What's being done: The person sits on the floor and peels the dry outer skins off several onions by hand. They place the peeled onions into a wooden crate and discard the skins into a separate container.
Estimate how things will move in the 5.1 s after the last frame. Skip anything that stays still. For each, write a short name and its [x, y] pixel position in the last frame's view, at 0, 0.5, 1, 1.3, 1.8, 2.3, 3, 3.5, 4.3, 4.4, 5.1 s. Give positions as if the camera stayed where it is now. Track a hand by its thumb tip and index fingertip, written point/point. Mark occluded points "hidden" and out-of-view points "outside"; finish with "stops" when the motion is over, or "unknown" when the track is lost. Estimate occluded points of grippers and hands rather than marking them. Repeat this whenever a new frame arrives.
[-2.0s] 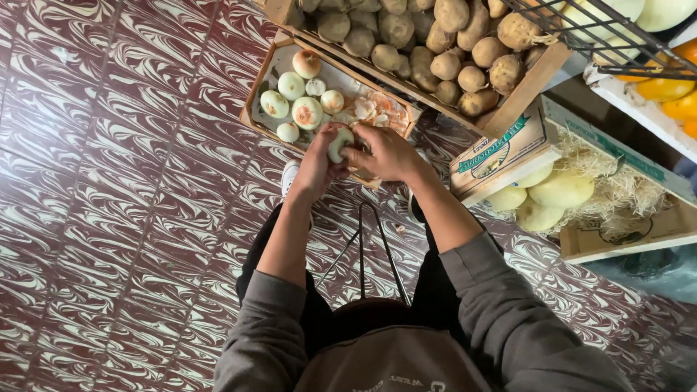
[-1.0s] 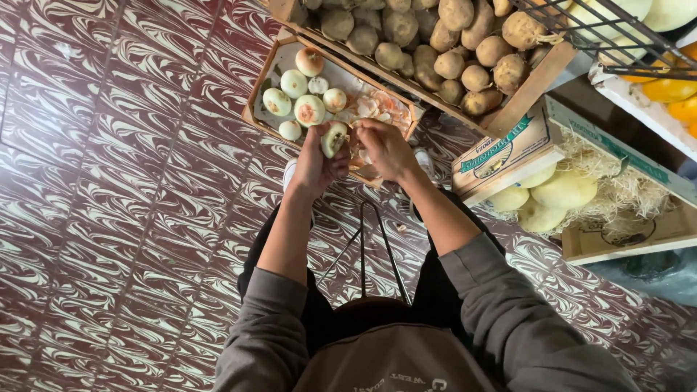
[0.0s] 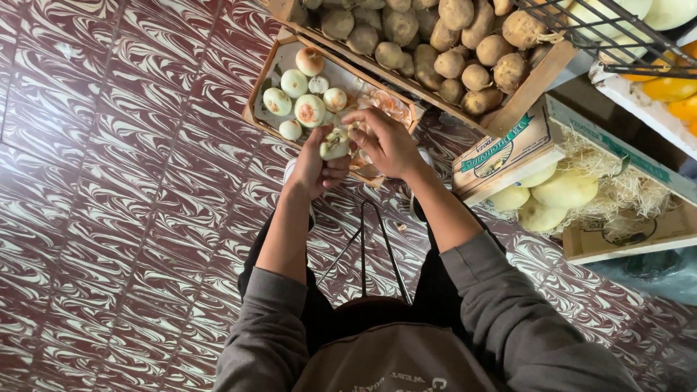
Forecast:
small white onion: [334, 144] [345, 150] [330, 139] [330, 137] [331, 139] [336, 134] [331, 140] [325, 137] [275, 120] [281, 127] [341, 117]
left hand: [330, 127]/[350, 151] [342, 124]/[362, 157] [320, 112]/[340, 120] [319, 113]/[333, 109] [319, 117]/[341, 122] [318, 116]/[335, 119] [323, 126]/[340, 127] [313, 114]/[342, 130] [286, 113]/[273, 107] [303, 128]/[281, 117] [352, 157]/[340, 142]
right hand: [351, 126]/[342, 119] [359, 128]/[362, 132] [334, 146]/[338, 122] [334, 144]/[337, 124] [347, 149]/[353, 145] [343, 141]/[344, 137] [353, 133]/[366, 138] [359, 138]/[362, 122] [379, 139]/[380, 130] [369, 126]/[374, 131] [336, 90]/[333, 103]

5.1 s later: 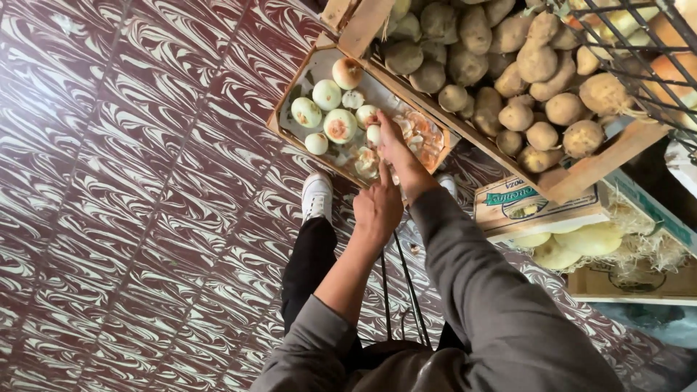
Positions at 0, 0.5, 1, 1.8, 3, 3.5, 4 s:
small white onion: [375, 134] [395, 107] stops
large yellow onion: hidden hidden outside [485, 201] [405, 194] [409, 189] [419, 194]
left hand: [395, 192]/[383, 173] [383, 196]/[372, 199] [408, 179]/[383, 179] [473, 244]/[474, 155] [392, 173]/[397, 163] [391, 157]/[391, 166] [422, 182]/[403, 164]
right hand: [375, 107]/[369, 118] [382, 138]/[380, 139] outside [532, 180]/[482, 181] [424, 175]/[424, 165] [401, 208]/[419, 167] [434, 196]/[429, 164]

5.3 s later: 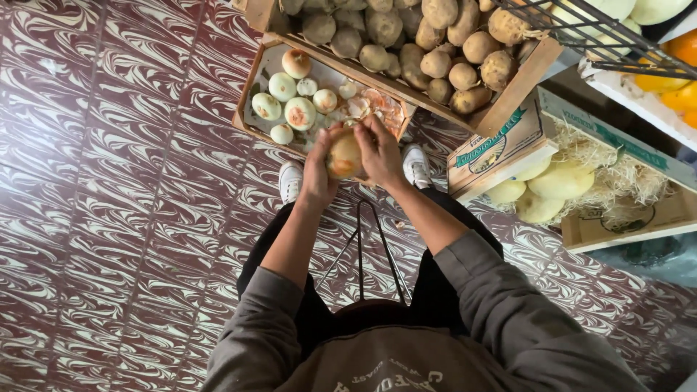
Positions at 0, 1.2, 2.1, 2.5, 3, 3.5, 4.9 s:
large yellow onion: [344, 154] [340, 159] [327, 137] [340, 140] [340, 145] [333, 167] [376, 125]
left hand: [328, 130]/[335, 118] [304, 115]/[323, 124] [311, 131]/[324, 121] [322, 123]/[330, 122] [319, 125]/[332, 124] [311, 117]/[332, 121] [346, 144]/[343, 127]
right hand: [354, 128]/[354, 133] [332, 140]/[331, 137] [357, 137]/[367, 108] [338, 136]/[339, 111] [334, 142]/[338, 117] [335, 138]/[324, 134] [402, 99]/[376, 103]

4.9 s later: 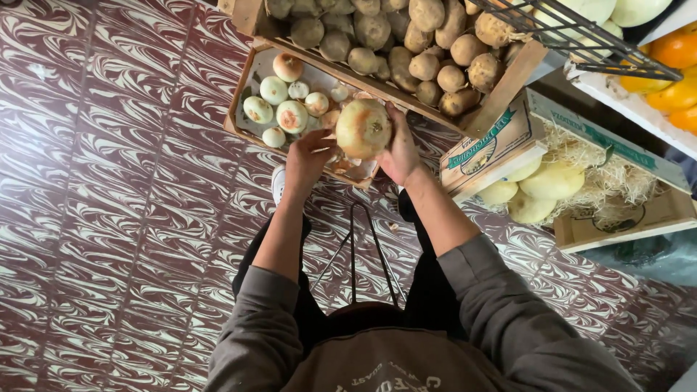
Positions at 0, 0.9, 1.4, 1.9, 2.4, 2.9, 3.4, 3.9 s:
large yellow onion: [364, 128] [339, 150] [351, 150] [352, 142] [352, 152] [372, 131] [373, 132] [362, 132]
left hand: [335, 148]/[333, 131] [335, 133]/[329, 125] [319, 123]/[327, 132] [356, 141]/[345, 116] [327, 128]/[334, 133] [340, 143]/[332, 135] [336, 157]/[328, 139] [336, 141]/[333, 129]
right hand: [389, 103]/[364, 107] [347, 132]/[349, 127] [344, 140]/[348, 121] [343, 171]/[345, 118] [353, 187]/[350, 123] [398, 121]/[364, 111] [393, 122]/[380, 124] [386, 109]/[362, 99]

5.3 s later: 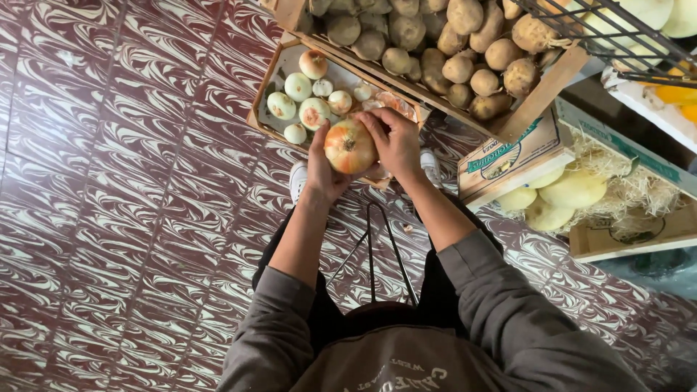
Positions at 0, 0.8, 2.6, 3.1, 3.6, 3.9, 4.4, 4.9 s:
large yellow onion: [351, 146] [372, 152] hidden hidden hidden hidden hidden hidden
medium golden onion: hidden hidden hidden [471, 129] [394, 137] [370, 143] [358, 149] [370, 150]
left hand: [325, 115]/[358, 128] [362, 130]/[369, 138] [373, 146]/[365, 130] [385, 117]/[402, 119] [396, 155]/[387, 117] [381, 162]/[368, 120] [340, 132]/[351, 134] [364, 143]/[363, 136]
right hand: [361, 113]/[358, 114] [394, 105]/[384, 115] outside [501, 115]/[476, 86] [420, 105]/[399, 121] [389, 123]/[375, 125] [352, 163]/[358, 126] [373, 134]/[369, 145]

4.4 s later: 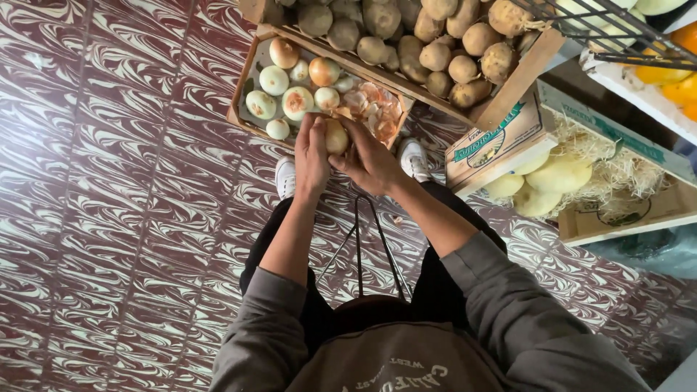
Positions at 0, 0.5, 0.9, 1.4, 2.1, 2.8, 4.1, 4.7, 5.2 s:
left hand: [316, 120]/[328, 122] [342, 131]/[341, 124] [351, 125]/[344, 112] [316, 112]/[328, 123] [356, 143]/[339, 118] [330, 117]/[338, 114] [314, 121]/[334, 113] [322, 108]/[329, 119] [308, 111]/[336, 128]
right hand: [328, 152]/[332, 113] [349, 121]/[348, 133] [356, 112]/[334, 112] [330, 133]/[336, 119] [351, 115]/[340, 116] [355, 111]/[355, 123] [343, 122]/[342, 122] [335, 133]/[335, 137] [344, 118]/[339, 110]

